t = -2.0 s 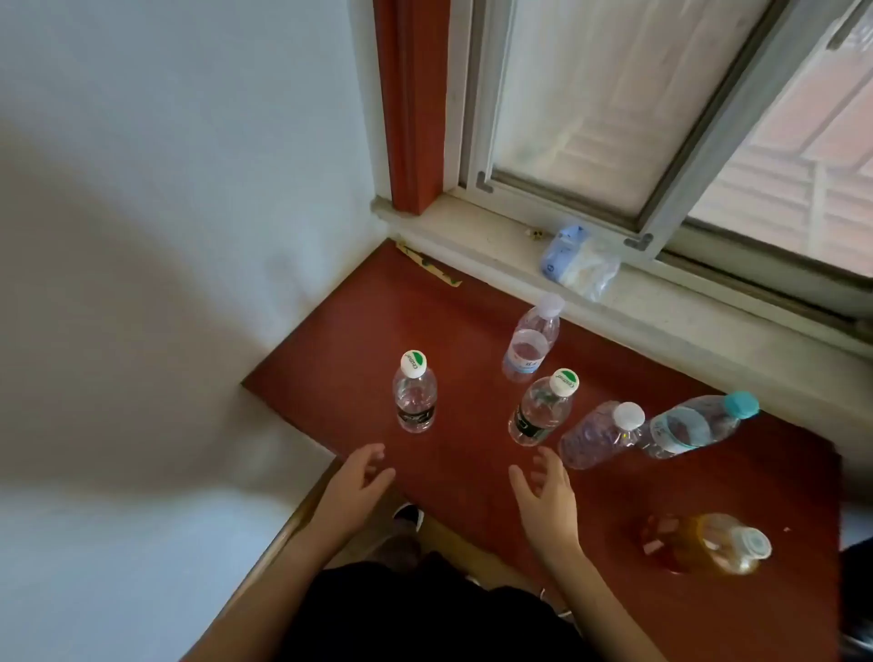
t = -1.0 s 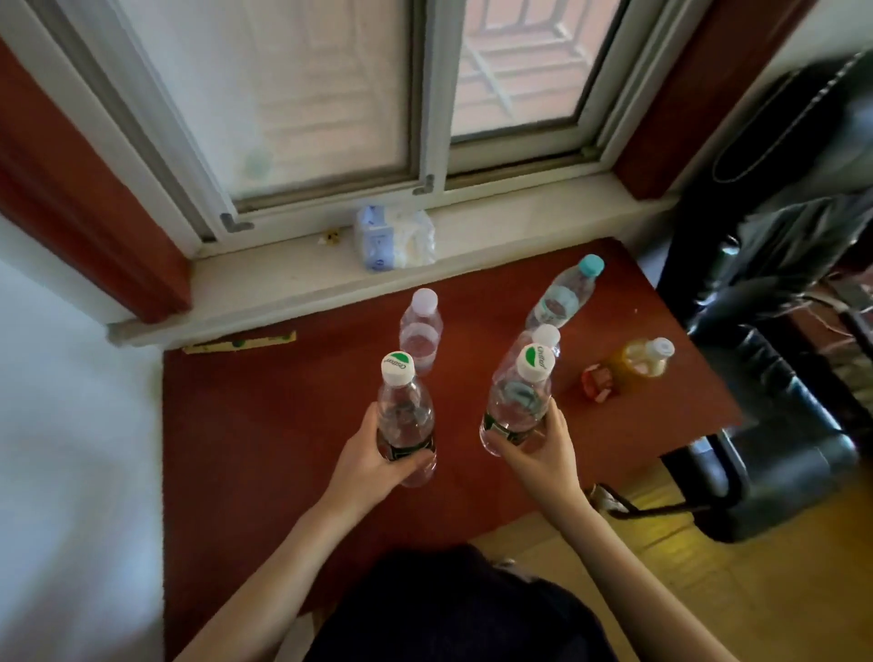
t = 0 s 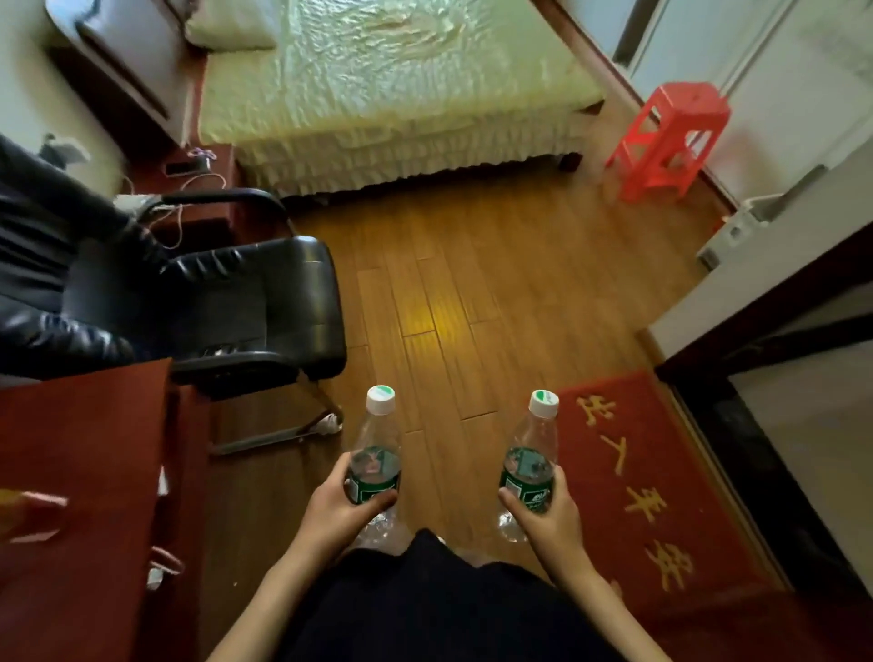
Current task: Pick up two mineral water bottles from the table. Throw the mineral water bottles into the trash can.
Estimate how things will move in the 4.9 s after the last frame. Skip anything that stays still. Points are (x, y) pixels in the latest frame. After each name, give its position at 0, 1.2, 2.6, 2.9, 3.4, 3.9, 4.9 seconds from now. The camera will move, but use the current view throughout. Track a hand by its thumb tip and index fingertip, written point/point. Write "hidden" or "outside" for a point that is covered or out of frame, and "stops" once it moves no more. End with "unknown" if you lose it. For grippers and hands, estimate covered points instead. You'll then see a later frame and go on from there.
clear water bottle with green label: (374, 464) (605, 105) (849, 12) outside (857, 97) (805, 193) (804, 186)
clear water bottle with green label: (529, 467) (695, 171) outside outside outside (812, 218) (813, 213)
left hand: (399, 497)/(380, 460) (603, 137)/(597, 127) (827, 42)/(825, 43) (851, 49)/(850, 46) (826, 119)/(824, 124) (779, 213)/(779, 213) (778, 214)/(781, 215)
right hand: (500, 497)/(522, 469) (668, 180)/(689, 180) (857, 89)/outside outside (862, 140)/outside (794, 212)/(805, 224) (799, 207)/(806, 217)

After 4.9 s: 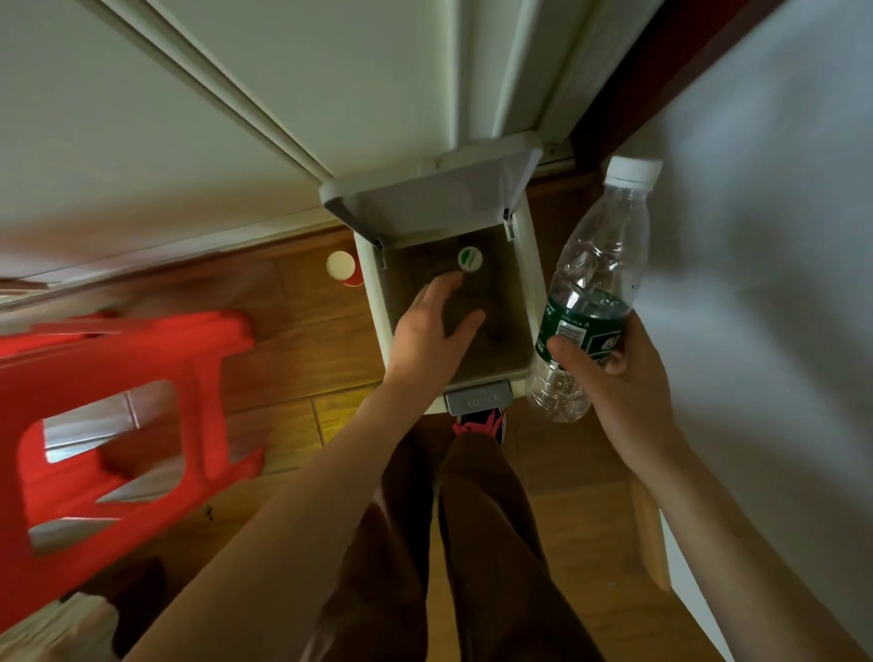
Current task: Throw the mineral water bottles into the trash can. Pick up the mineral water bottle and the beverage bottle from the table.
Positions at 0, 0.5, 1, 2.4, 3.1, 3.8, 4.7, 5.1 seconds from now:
clear water bottle with green label: (591, 295) (530, 273) (451, 279) hidden hidden hidden hidden hidden
left hand: (478, 312)/(459, 273) (386, 304)/(364, 276) (386, 308)/(365, 274) unknown
right hand: (552, 347)/(578, 299) (476, 331)/(509, 272) (435, 336)/(459, 282) unknown

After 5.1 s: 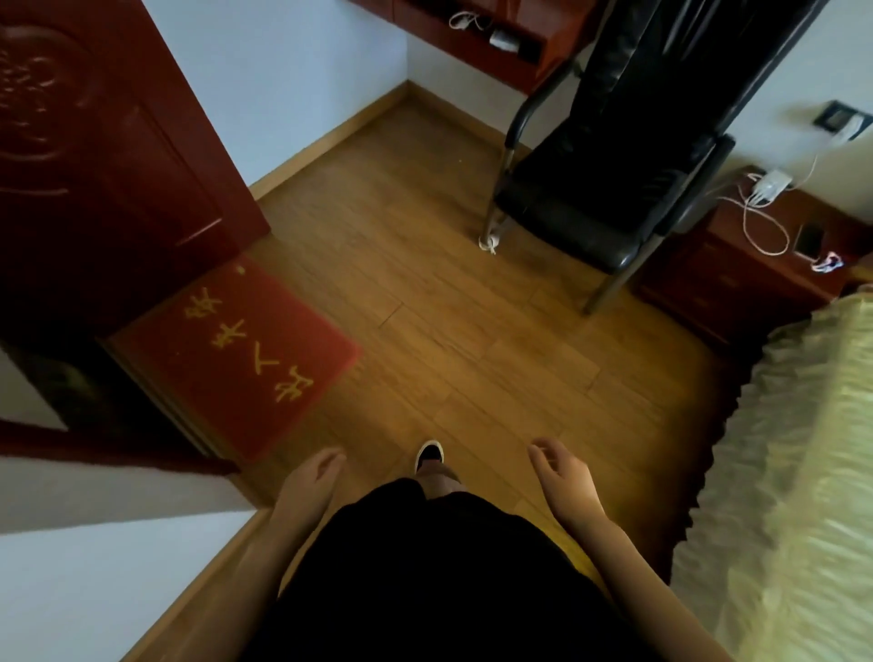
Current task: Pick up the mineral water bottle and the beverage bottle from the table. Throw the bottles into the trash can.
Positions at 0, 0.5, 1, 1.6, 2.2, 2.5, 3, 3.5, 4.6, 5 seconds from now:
clear square bottle with white cap: hidden outside outside outside outside outside outside outside (495, 25) (484, 87)
yellow and red beverage bottle: hidden outside outside outside outside outside outside outside (428, 58) (381, 109)
left hand: (343, 458)/(345, 451) (426, 220)/(428, 227) (422, 130)/(423, 138) (413, 6)/(416, 15) outside outside outside outside (501, 1)/(494, 16) (487, 69)/(480, 76)
right hand: (529, 444)/(526, 445) (567, 266)/(562, 276) (543, 89)/(539, 97) (500, 26)/(496, 34) outside outside outside outside (435, 37)/(433, 65) (387, 99)/(382, 108)

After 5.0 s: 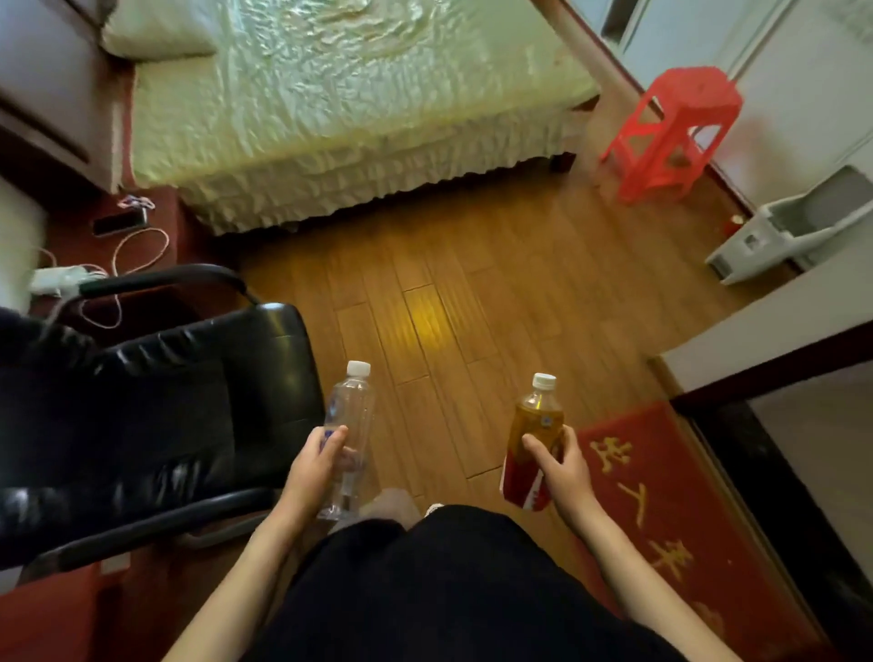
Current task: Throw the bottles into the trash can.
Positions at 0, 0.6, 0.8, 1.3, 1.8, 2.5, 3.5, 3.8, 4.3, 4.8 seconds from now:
clear square bottle with white cap: (344, 441) (450, 247) (518, 174) (620, 113) (645, 55) (789, 1) (859, 121) (813, 193) (801, 223) (784, 235)
yellow and red beverage bottle: (532, 444) (609, 285) (657, 247) (732, 194) (773, 87) (856, 94) outside (835, 209) (813, 234) (812, 234)
left hand: (345, 427)/(348, 442) (454, 237)/(451, 253) (525, 165)/(519, 179) (627, 105)/(622, 114) (652, 45)/(643, 61) outside/(789, 4) (860, 120)/(858, 121) (816, 190)/(810, 193) (799, 223)/(794, 221) (786, 239)/(776, 235)
right hand: (525, 438)/(535, 431) (608, 275)/(615, 275) (656, 237)/(665, 237) (735, 181)/(736, 191) (777, 74)/(779, 86) (867, 77)/(867, 100) outside (839, 201)/(840, 215) (819, 224)/(815, 239) (818, 226)/(813, 238)

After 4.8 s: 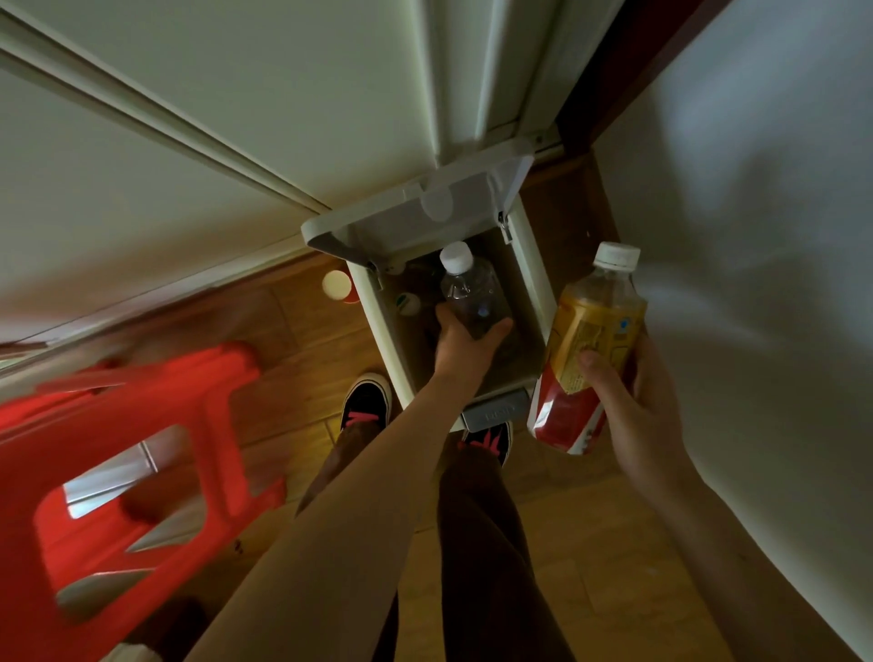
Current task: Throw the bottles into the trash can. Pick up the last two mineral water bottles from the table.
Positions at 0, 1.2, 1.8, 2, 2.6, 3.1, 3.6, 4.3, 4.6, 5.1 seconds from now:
clear square bottle with white cap: (472, 293) hidden hidden hidden (470, 267) (470, 267) (470, 267) (470, 267) hidden hidden
yellow and red beverage bottle: (588, 352) (483, 307) (474, 312) (454, 309) (463, 314) (484, 322) (484, 322) (484, 322) (484, 322) hidden
left hand: (507, 320)/(458, 300) (371, 304)/(383, 317) (372, 305)/(384, 316) (372, 304)/(384, 315) (374, 304)/(387, 317) (372, 302)/(384, 317) (366, 321)/(369, 322) unknown
right hand: (578, 355)/(586, 330) (450, 331)/(475, 287) (444, 326)/(476, 303) (432, 344)/(464, 302) (443, 348)/(466, 303) (483, 307)/(497, 275) (564, 303)/(583, 260) unknown

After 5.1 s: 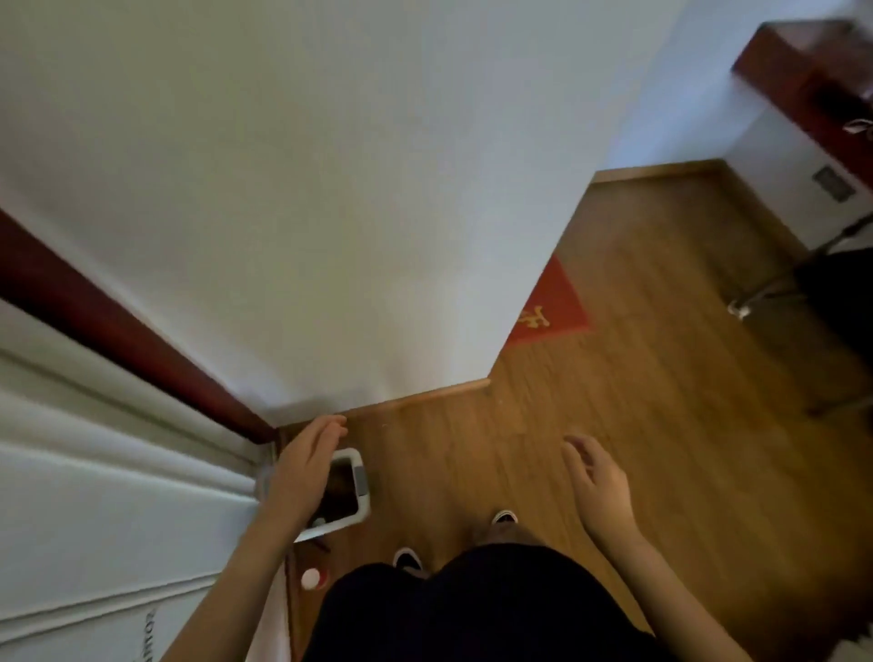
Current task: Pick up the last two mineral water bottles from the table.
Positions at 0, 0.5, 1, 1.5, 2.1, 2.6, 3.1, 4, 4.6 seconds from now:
left hand: (332, 427)/(350, 426) (545, 417)/(555, 422) (632, 349)/(637, 359) (709, 227)/(712, 238) (776, 155)/(785, 160) (769, 117)/(773, 123) (822, 56)/(820, 65) outside outside
right hand: (564, 445)/(558, 437) (722, 529)/(715, 526) (828, 407)/(811, 406) (840, 299)/(831, 299) outside outside outside outside outside

